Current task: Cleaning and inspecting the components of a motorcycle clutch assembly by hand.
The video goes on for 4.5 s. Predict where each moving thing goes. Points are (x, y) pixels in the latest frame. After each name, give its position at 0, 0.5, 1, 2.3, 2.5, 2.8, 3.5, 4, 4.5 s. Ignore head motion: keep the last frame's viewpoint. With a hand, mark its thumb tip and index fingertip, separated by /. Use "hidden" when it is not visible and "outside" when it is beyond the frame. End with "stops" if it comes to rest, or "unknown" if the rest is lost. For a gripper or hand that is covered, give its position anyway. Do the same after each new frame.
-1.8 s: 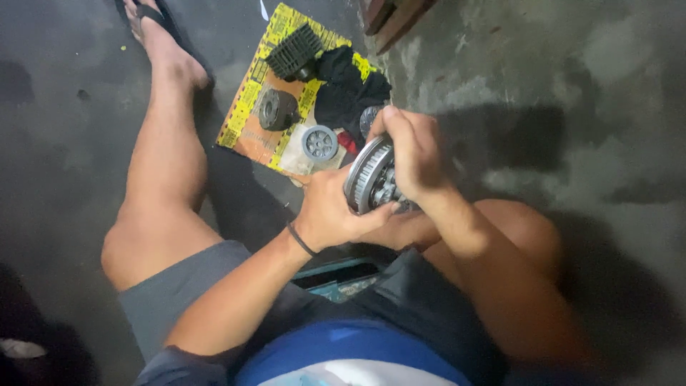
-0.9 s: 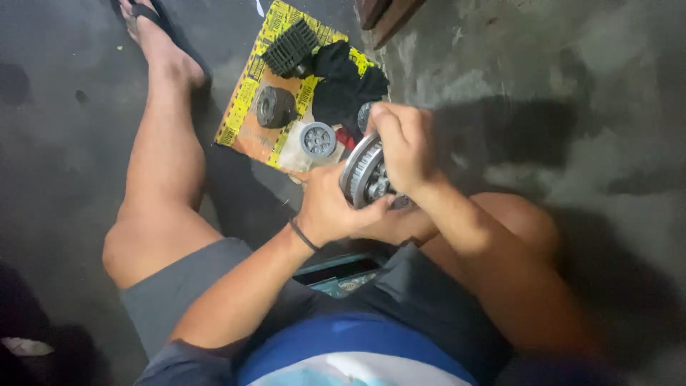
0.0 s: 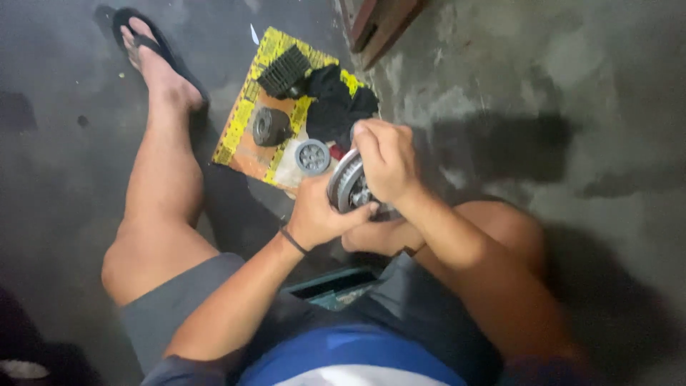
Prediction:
silver clutch hub assembly: (355, 184) (349, 176) (367, 132) (373, 145) (380, 138) (373, 139) (316, 143) (340, 170) (313, 132)
black sandpaper piece: hidden hidden (318, 179) (339, 179) (333, 159) (320, 182) hidden hidden (382, 116)
left hand: (376, 207)/(354, 182) (370, 196)/(346, 190) (343, 189)/(346, 165) (342, 189)/(338, 177) (317, 162)/(333, 147) (366, 206)/(337, 132) (319, 181)/(310, 187) (342, 208)/(329, 148) (323, 162)/(310, 156)
right hand: (362, 126)/(357, 154) (361, 117)/(348, 144) (343, 164)/(356, 93) (385, 135)/(377, 106) (406, 130)/(404, 92) (393, 128)/(393, 93) (336, 190)/(334, 162) (369, 167)/(357, 154) (399, 122)/(392, 115)

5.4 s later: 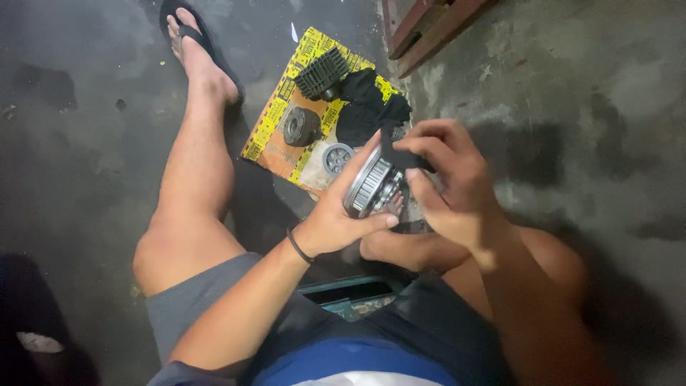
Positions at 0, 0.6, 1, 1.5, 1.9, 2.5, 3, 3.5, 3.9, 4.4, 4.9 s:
silver clutch hub assembly: (374, 183) (377, 183) (367, 178) (376, 202) (373, 204) (377, 189) (368, 184) (380, 203) (372, 192) (366, 182) (371, 190)
black sandpaper piece: (403, 157) (405, 158) (390, 158) (412, 170) (409, 178) (401, 169) (395, 168) (413, 163) (445, 142) (415, 153) (395, 176)
left hand: (398, 222)/(378, 140) (369, 196)/(379, 142) (374, 192)/(375, 145) (361, 219)/(390, 169) (345, 214)/(388, 171) (375, 211)/(383, 148) (383, 209)/(374, 141) (372, 242)/(388, 157) (354, 216)/(380, 148) (365, 214)/(371, 145) (388, 217)/(382, 150)
right hand: (412, 163)/(396, 149) (402, 167)/(397, 161) (394, 196)/(388, 182) (400, 191)/(406, 178) (396, 186)/(401, 179) (392, 172)/(394, 168) (387, 176)/(390, 163) (408, 163)/(417, 159) (427, 140)/(437, 135) (411, 147)/(404, 144) (408, 161)/(392, 172)

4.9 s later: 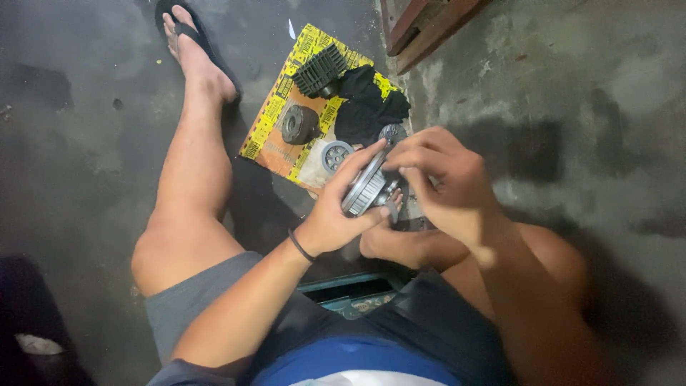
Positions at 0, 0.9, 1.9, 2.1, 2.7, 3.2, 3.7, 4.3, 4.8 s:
silver clutch hub assembly: (370, 186) (361, 181) (343, 186) (344, 180) (316, 155) (357, 174) (342, 164) stops
black sandpaper piece: (393, 170) (397, 158) (397, 167) (399, 164) (367, 176) (401, 176) (399, 164) (396, 171) (398, 171)
left hand: (388, 212)/(380, 144) (374, 219)/(374, 147) (313, 175)/(352, 135) (312, 167)/(343, 140) (319, 181)/(322, 124) (386, 233)/(319, 125) (364, 198)/(312, 129) (390, 189)/(301, 133) (380, 191)/(304, 127)
right hand: (407, 155)/(390, 167) (396, 163)/(392, 157) (384, 175)/(375, 150) (384, 163)/(375, 144) (385, 180)/(375, 144) (390, 201)/(372, 151) (390, 174)/(379, 169) (396, 171)/(385, 178) (406, 173)/(389, 183)

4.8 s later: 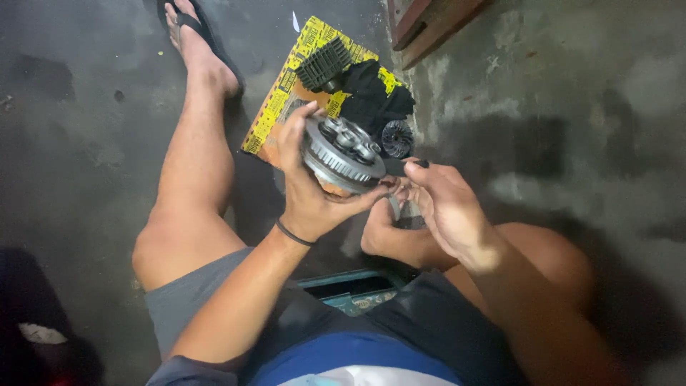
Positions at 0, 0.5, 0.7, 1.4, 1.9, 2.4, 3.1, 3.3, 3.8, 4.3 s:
silver clutch hub assembly: (343, 155) (354, 156) (361, 156) (369, 162) (384, 181) (352, 176) (360, 192) (357, 184) (359, 184) (340, 166)
black sandpaper piece: (403, 166) (406, 167) (408, 166) (410, 172) (462, 111) (434, 140) (390, 162) (390, 162) (394, 163) (366, 199)
left hand: (385, 186)/(307, 120) (387, 180)/(356, 126) (386, 184)/(370, 126) (381, 183)/(383, 128) (389, 213)/(396, 143) (303, 149)/(357, 117) (313, 152)/(377, 139) (308, 146)/(372, 132) (309, 148)/(364, 127) (272, 144)/(340, 117)
right hand: (412, 169)/(393, 179) (404, 166)/(410, 187) (398, 168)/(403, 196) (394, 178)/(391, 208) (487, 128)/(474, 116) (428, 167)/(425, 140) (396, 168)/(379, 156) (393, 177)/(383, 155) (394, 177)/(389, 164) (374, 206)/(365, 197)

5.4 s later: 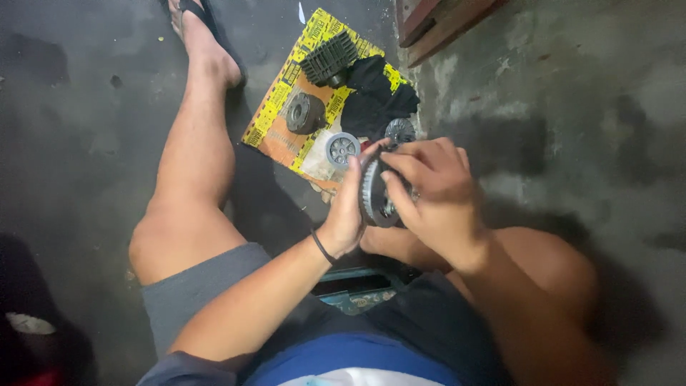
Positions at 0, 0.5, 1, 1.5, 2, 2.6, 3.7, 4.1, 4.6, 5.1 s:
silver clutch hub assembly: (382, 190) (376, 186) (372, 183) (342, 164) (369, 190) (377, 192) (359, 156) (379, 181) (392, 181) (377, 171)
black sandpaper piece: (384, 164) (380, 182) (395, 171) (410, 160) (393, 175) (398, 177) (428, 162) (431, 169) (437, 151) (425, 172)
left hand: (348, 158)/(386, 138) (353, 156)/(383, 137) (339, 154)/(374, 138) (286, 124)/(348, 99) (336, 152)/(389, 142) (361, 155)/(396, 153) (320, 144)/(355, 116) (374, 197)/(376, 148) (400, 213)/(414, 174) (398, 195)/(400, 151)
right hand: (383, 175)/(384, 161) (378, 188)/(373, 183) (364, 216)/(356, 212) (417, 158)/(414, 154) (399, 181)/(393, 176) (399, 175)/(397, 172) (427, 162)/(422, 148) (429, 166)/(418, 153) (443, 155)/(440, 137) (422, 172)/(419, 164)

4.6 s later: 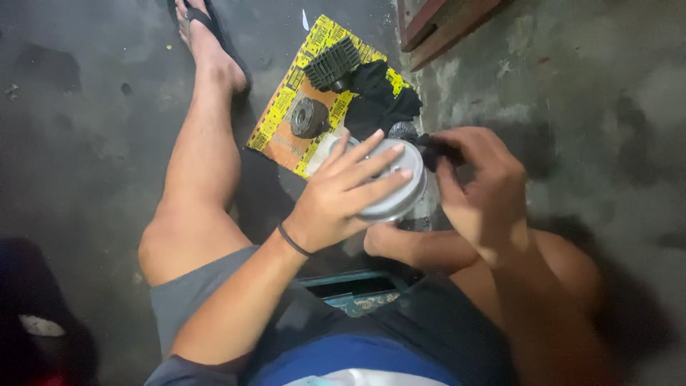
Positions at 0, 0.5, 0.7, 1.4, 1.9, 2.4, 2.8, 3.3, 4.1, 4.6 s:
silver clutch hub assembly: (388, 180) (375, 171) (375, 172) (380, 169) (363, 157) (368, 162) (370, 166) (374, 176) (373, 185) (379, 183)
black sandpaper piece: (433, 150) (421, 171) (400, 185) (429, 162) (409, 171) (460, 164) (413, 176) (408, 185) hidden hidden
left hand: (397, 212)/(410, 173) (395, 194)/(396, 150) (388, 193)/(394, 152) (393, 187)/(396, 155) (381, 173)/(381, 135) (386, 185)/(383, 141) (392, 186)/(388, 144) (386, 199)/(394, 157) (388, 214)/(393, 164) (391, 208)/(390, 161)
right hand: (439, 154)/(435, 137) (418, 171)/(414, 163) (412, 175)/(405, 175) (433, 156)/(428, 149) (427, 170)/(409, 167) (428, 157)/(439, 163) (404, 175)/(401, 165) (412, 176)/(404, 179) (408, 176)/(407, 175) (402, 186)/(401, 172)

